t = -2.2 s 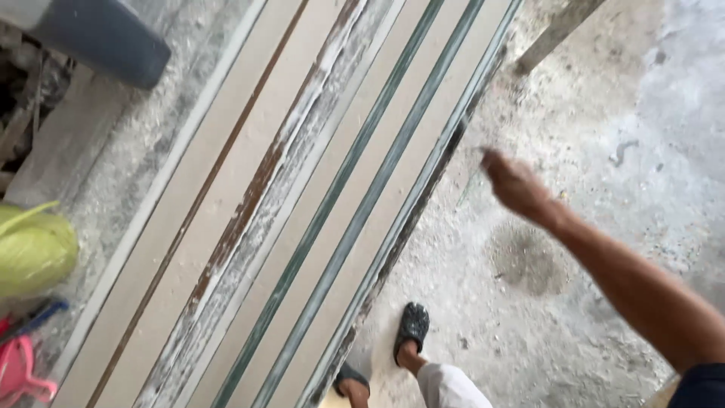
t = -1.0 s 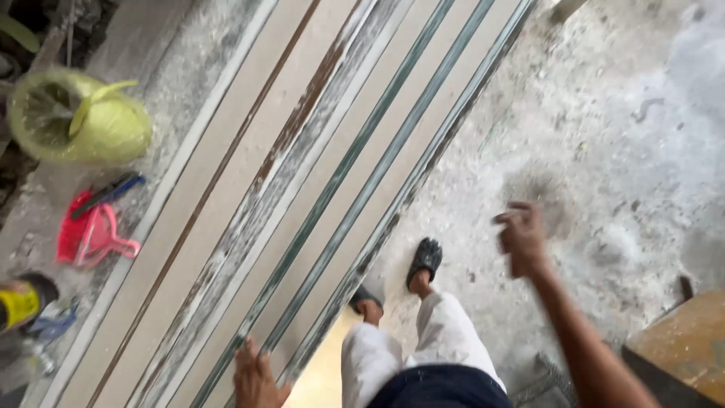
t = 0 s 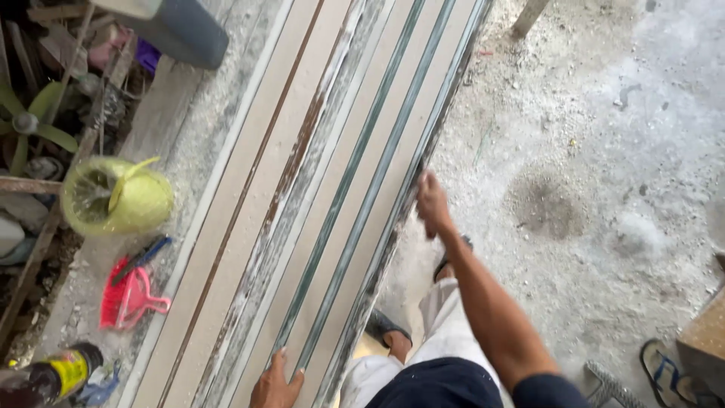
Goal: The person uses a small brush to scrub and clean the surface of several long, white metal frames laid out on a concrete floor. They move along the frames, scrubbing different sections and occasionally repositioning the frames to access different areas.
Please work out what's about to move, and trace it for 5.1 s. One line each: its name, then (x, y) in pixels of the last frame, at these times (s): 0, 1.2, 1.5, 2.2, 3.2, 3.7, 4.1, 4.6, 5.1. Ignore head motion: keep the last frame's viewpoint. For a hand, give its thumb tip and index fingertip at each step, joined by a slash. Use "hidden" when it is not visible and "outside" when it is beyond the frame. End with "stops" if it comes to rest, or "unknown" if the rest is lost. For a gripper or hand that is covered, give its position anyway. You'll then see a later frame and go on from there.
red-handled scraper knife: (427, 195) outside outside outside outside outside outside outside outside
left hand: (303, 367)/(283, 347) (439, 105)/(391, 88) (433, 85)/(387, 81) outside outside outside stops
right hand: (425, 172)/(423, 169) outside outside outside outside outside outside outside outside

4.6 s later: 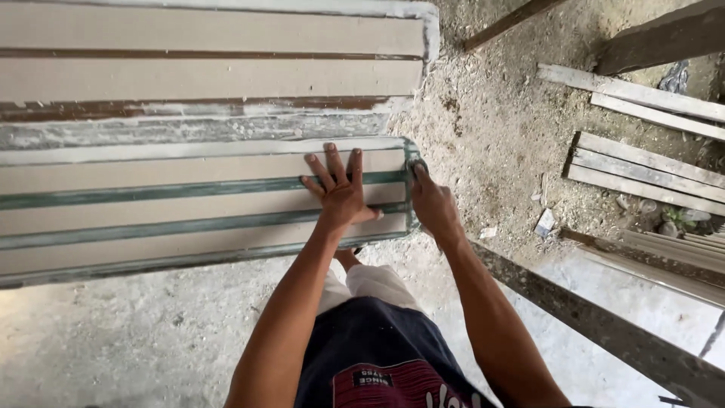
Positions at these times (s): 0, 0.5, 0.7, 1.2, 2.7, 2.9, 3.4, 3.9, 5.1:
red-handled scraper knife: (419, 181) (416, 240) (426, 181) (410, 237) (431, 163) (360, 154) (369, 138) (337, 149) (318, 165)
left hand: (383, 221)/(354, 155) (383, 219)/(355, 154) (383, 221)/(354, 155) (379, 217)/(352, 152) (336, 200)/(285, 188) (307, 202)/(237, 224) (310, 203)/(236, 219) (310, 206)/(233, 222) (305, 212)/(231, 227)
right hand: (417, 191)/(413, 178) (412, 231)/(417, 214) (420, 193)/(415, 177) (404, 236)/(408, 217) (429, 170)/(417, 150) (378, 169)/(363, 157) (373, 154)/(358, 144) (342, 156)/(328, 144) (302, 170)/(282, 155)

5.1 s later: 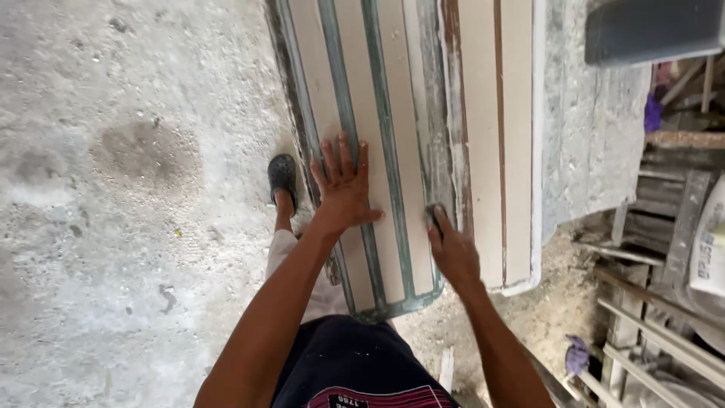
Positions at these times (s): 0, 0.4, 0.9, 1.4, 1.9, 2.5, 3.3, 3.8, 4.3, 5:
red-handled scraper knife: (437, 227) (437, 190) (431, 190) (425, 111) (418, 66) (408, 80) outside outside outside outside
left hand: (383, 217)/(360, 143) (383, 214)/(362, 144) (365, 145)/(347, 93) outside outside outside outside outside outside outside
right hand: (431, 212)/(438, 189) (433, 174)/(440, 154) (425, 164)/(433, 147) (419, 134)/(429, 120) (410, 53)/(421, 40) (403, 56)/(416, 45) outside outside outside outside

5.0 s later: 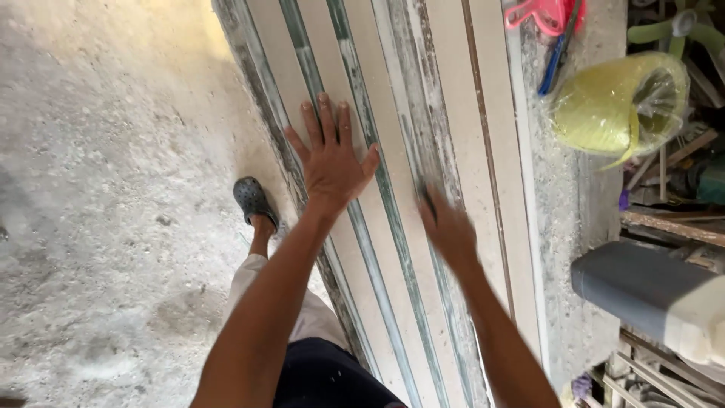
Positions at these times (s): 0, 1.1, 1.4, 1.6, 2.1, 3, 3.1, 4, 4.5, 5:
red-handled scraper knife: (429, 205) (423, 223) (421, 166) (426, 220) (432, 217) (395, 12) (407, 118) outside outside outside
left hand: (375, 148)/(341, 107) (370, 146)/(338, 104) (370, 148)/(340, 106) (369, 147)/(338, 105) (342, 49)/outside outside outside (326, 3)/outside (323, 0)/outside (316, 2)/outside
right hand: (422, 206)/(431, 184) (415, 203)/(424, 180) (414, 174)/(424, 157) (416, 209)/(426, 190) (423, 202)/(430, 183) (387, 46)/(393, 41) (401, 117)/(409, 104) outside outside outside

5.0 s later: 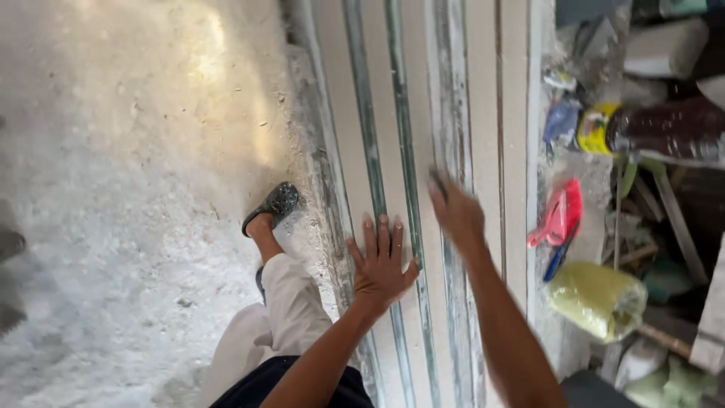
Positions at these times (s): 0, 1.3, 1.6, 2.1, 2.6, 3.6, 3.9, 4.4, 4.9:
red-handled scraper knife: (439, 186) (455, 220) (441, 46) (434, 42) (424, 4) (430, 12) outside outside outside
left hand: (414, 261)/(397, 225) (388, 24)/outside (383, 26)/outside (383, 21)/outside (378, 21)/outside (378, 16)/outside (377, 22)/outside (377, 25)/outside outside
right hand: (437, 195)/(445, 176) (449, 203)/(455, 185) (438, 62)/(439, 64) (430, 49)/(437, 47) (420, 4)/(426, 10) outside/(433, 1) outside outside outside

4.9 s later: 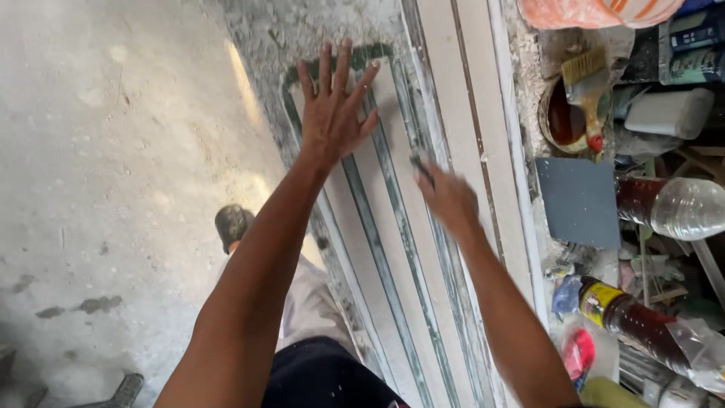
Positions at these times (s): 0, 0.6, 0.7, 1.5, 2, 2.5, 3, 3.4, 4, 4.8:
red-handled scraper knife: (425, 173) (429, 168) (434, 213) (408, 81) (439, 136) (430, 141) (447, 222) (494, 396) outside outside
left hand: (380, 109)/(373, 58) (368, 73)/(359, 30) (366, 72)/(357, 27) (371, 69)/(367, 29) (372, 64)/(369, 25) (377, 66)/(372, 31) (379, 81)/(373, 44) (400, 96)/(386, 51) (350, 191)/(334, 152) (439, 380)/(449, 359)
right hand: (423, 188)/(428, 183) (422, 177)/(430, 159) (425, 200)/(433, 179) (402, 87)/(411, 71) (426, 128)/(427, 119) (430, 150)/(432, 155) (453, 235)/(451, 239) (482, 375)/(481, 380) outside outside

